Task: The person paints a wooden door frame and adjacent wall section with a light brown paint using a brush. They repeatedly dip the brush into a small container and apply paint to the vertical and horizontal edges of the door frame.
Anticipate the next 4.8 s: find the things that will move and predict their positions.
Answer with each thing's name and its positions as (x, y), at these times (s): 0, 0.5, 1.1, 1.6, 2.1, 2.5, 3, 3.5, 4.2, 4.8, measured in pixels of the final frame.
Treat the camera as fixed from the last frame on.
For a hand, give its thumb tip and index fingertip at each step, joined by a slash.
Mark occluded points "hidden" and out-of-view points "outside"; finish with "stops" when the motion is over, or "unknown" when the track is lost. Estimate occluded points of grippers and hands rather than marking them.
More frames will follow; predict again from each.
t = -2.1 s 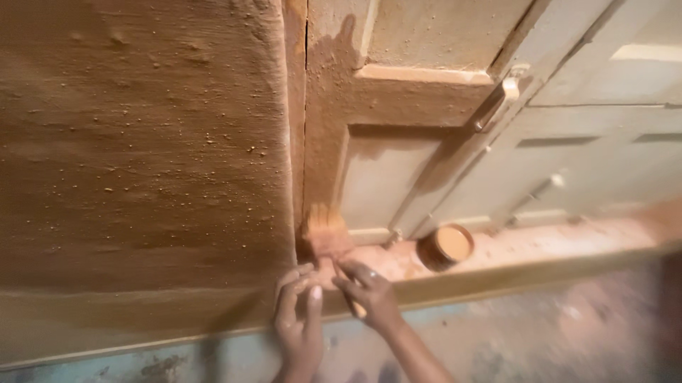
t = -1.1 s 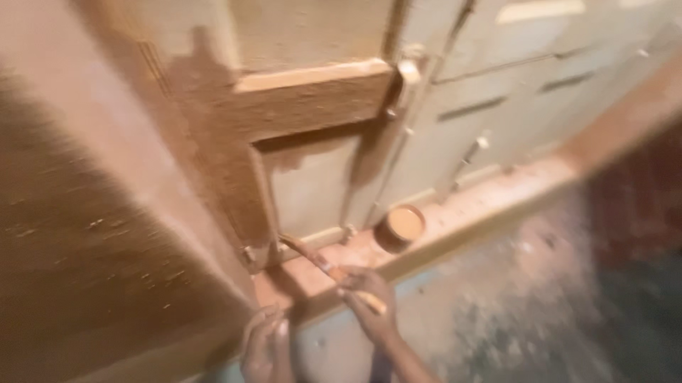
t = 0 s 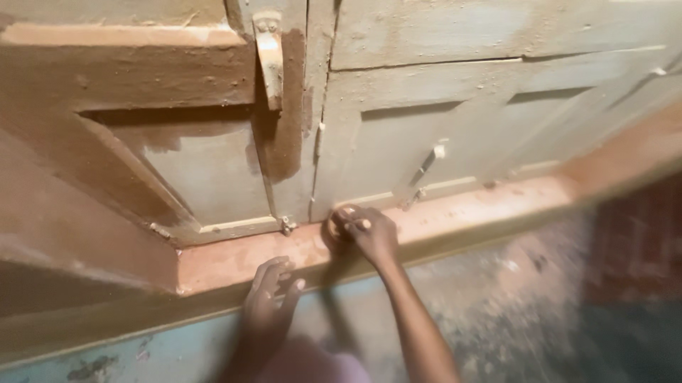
wide paintbrush with wooden handle: (350, 221) (365, 217) (364, 261) (384, 249) (402, 266) (402, 263) (395, 264) (380, 258) (140, 286) (129, 283)
left hand: (298, 283)/(290, 261) (299, 290)/(292, 272) (295, 285)/(291, 271) (288, 291)/(286, 276) (285, 292)/(283, 280) (294, 293)/(288, 281) (312, 328)/(300, 301) (222, 311)/(218, 297) (28, 353)/(19, 329) (36, 366)/(29, 343)
right hand: (349, 226)/(352, 211) (375, 218)/(378, 211) (371, 298)/(369, 289) (415, 265)/(411, 258) (437, 288)/(438, 285) (433, 285)/(431, 281) (428, 282)/(420, 279) (408, 278)/(403, 265) (156, 337)/(141, 328) (151, 316)/(126, 303)

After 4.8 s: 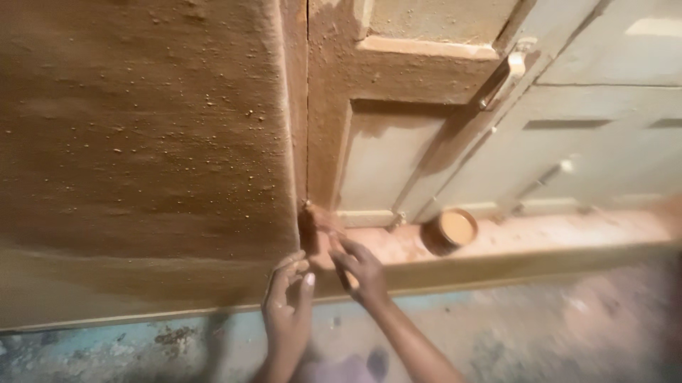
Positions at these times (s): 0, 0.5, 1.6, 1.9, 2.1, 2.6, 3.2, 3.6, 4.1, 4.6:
wide paintbrush with wooden handle: (330, 235) (321, 255) (387, 239) (395, 249) (360, 247) (411, 243) (434, 241) (425, 187) (403, 167) (391, 208)
left hand: (308, 276)/(303, 259) (313, 278)/(304, 260) (338, 281)/(337, 266) (354, 272)/(348, 257) (365, 267)/(359, 253) (382, 266)/(375, 256) (381, 263)/(374, 249) (375, 243)/(368, 222) (345, 240)/(339, 224) (350, 232)/(352, 225)
right hand: (341, 266)/(332, 250) (328, 289)/(319, 278) (390, 264)/(391, 255) (396, 271)/(395, 260) (368, 268)/(365, 257) (412, 267)/(410, 256) (438, 256)/(439, 248) (428, 240)/(425, 230) (411, 214)/(413, 203) (410, 250)/(401, 236)

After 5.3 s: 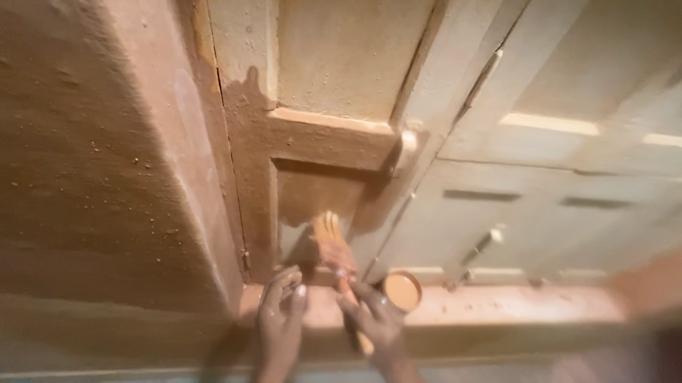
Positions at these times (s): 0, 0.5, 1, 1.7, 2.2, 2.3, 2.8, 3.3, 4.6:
wide paintbrush with wooden handle: (339, 265) (364, 252) (357, 249) (303, 254) (269, 288) (271, 284) (265, 266) (294, 239) (316, 294)
left hand: (299, 289)/(296, 271) (314, 292)/(307, 275) (298, 295)/(292, 276) (263, 297)/(261, 278) (241, 299)/(241, 284) (243, 300)/(243, 284) (248, 305)/(247, 288) (254, 307)/(252, 290) (285, 301)/(281, 284)
right hand: (352, 309)/(343, 293) (366, 294)/(365, 283) (366, 298)/(362, 287) (317, 298)/(304, 285) (285, 328)/(265, 311) (286, 328)/(268, 309) (281, 314)/(272, 302) (301, 287)/(304, 278) (324, 338)/(316, 321)

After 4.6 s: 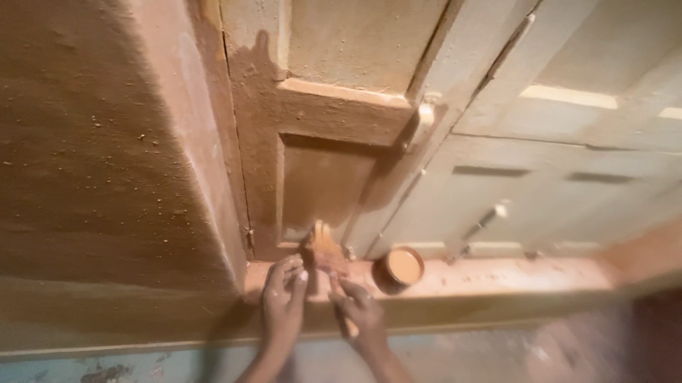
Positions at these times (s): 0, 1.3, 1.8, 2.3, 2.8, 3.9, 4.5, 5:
wide paintbrush with wooden handle: (331, 267) (364, 254) (337, 269) (301, 259) (322, 245) (292, 270) (305, 274) (343, 265)
left hand: (303, 274)/(298, 257) (304, 281)/(302, 268) (296, 282)/(293, 267) (280, 279)/(276, 265) (264, 281)/(262, 269) (258, 287)/(255, 276) (275, 292)/(271, 279) (284, 293)/(281, 281)
right hand: (339, 309)/(332, 292) (360, 291)/(360, 284) (337, 295)/(336, 285) (307, 297)/(299, 279) (323, 282)/(319, 274) (300, 292)/(296, 284) (309, 293)/(310, 285) (340, 305)/(339, 293)

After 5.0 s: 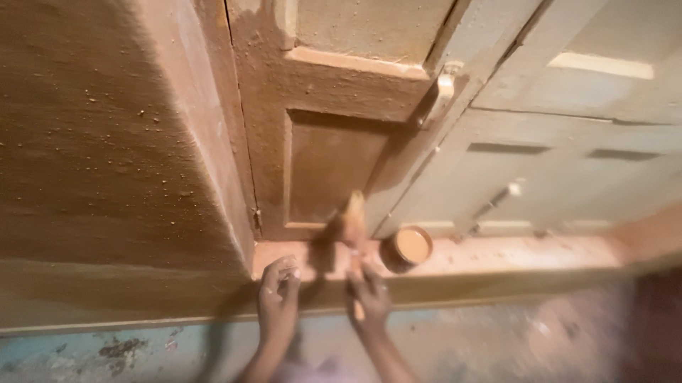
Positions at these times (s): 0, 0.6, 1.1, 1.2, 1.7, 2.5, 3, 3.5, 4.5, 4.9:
wide paintbrush with wooden handle: (355, 243) (363, 249) (299, 255) (317, 254) (326, 251) (409, 220) (436, 211) (395, 243) (367, 257) (401, 234)
left hand: (296, 272)/(292, 260) (295, 276)/(291, 263) (297, 277)/(295, 267) (296, 279)/(294, 267) (298, 283)/(295, 270) (354, 255)/(349, 242) (373, 254)/(374, 252) (370, 250)/(369, 246) (329, 258)/(332, 255) (329, 262)/(329, 256)
right hand: (352, 282)/(352, 270) (364, 272)/(365, 264) (308, 282)/(307, 270) (325, 277)/(324, 266) (327, 274)/(328, 268) (414, 263)/(410, 252) (444, 248)/(447, 240) (408, 276)/(401, 261) (372, 282)/(369, 270) (402, 271)/(405, 262)

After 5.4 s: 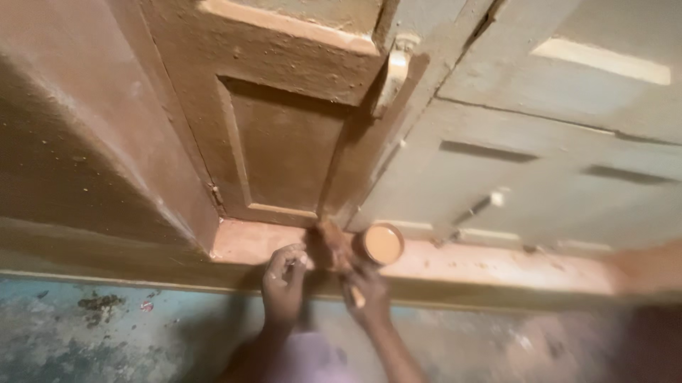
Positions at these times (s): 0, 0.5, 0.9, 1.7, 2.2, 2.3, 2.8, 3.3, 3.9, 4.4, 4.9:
wide paintbrush with wooden handle: (341, 255) (342, 245) (348, 250) (348, 258) (395, 268) (412, 260) (397, 239) (417, 243) (398, 270) (425, 268) (441, 278)
left hand: (303, 260)/(302, 250) (311, 259)/(308, 241) (317, 256)/(313, 240) (306, 263)/(305, 249) (310, 269)/(308, 256) (312, 267)/(311, 255) (329, 277)/(325, 264) (329, 279)/(327, 268) (331, 279)/(330, 269) (338, 279)/(337, 267) (332, 279)/(331, 267)
right hand: (345, 278)/(342, 269) (347, 282)/(343, 271) (356, 274)/(354, 263) (352, 287)/(351, 277) (405, 284)/(409, 274) (423, 277)/(427, 267) (397, 237)/(402, 232) (429, 245)/(432, 239) (400, 309)/(400, 300) (454, 293)/(450, 287) (468, 307)/(470, 300)

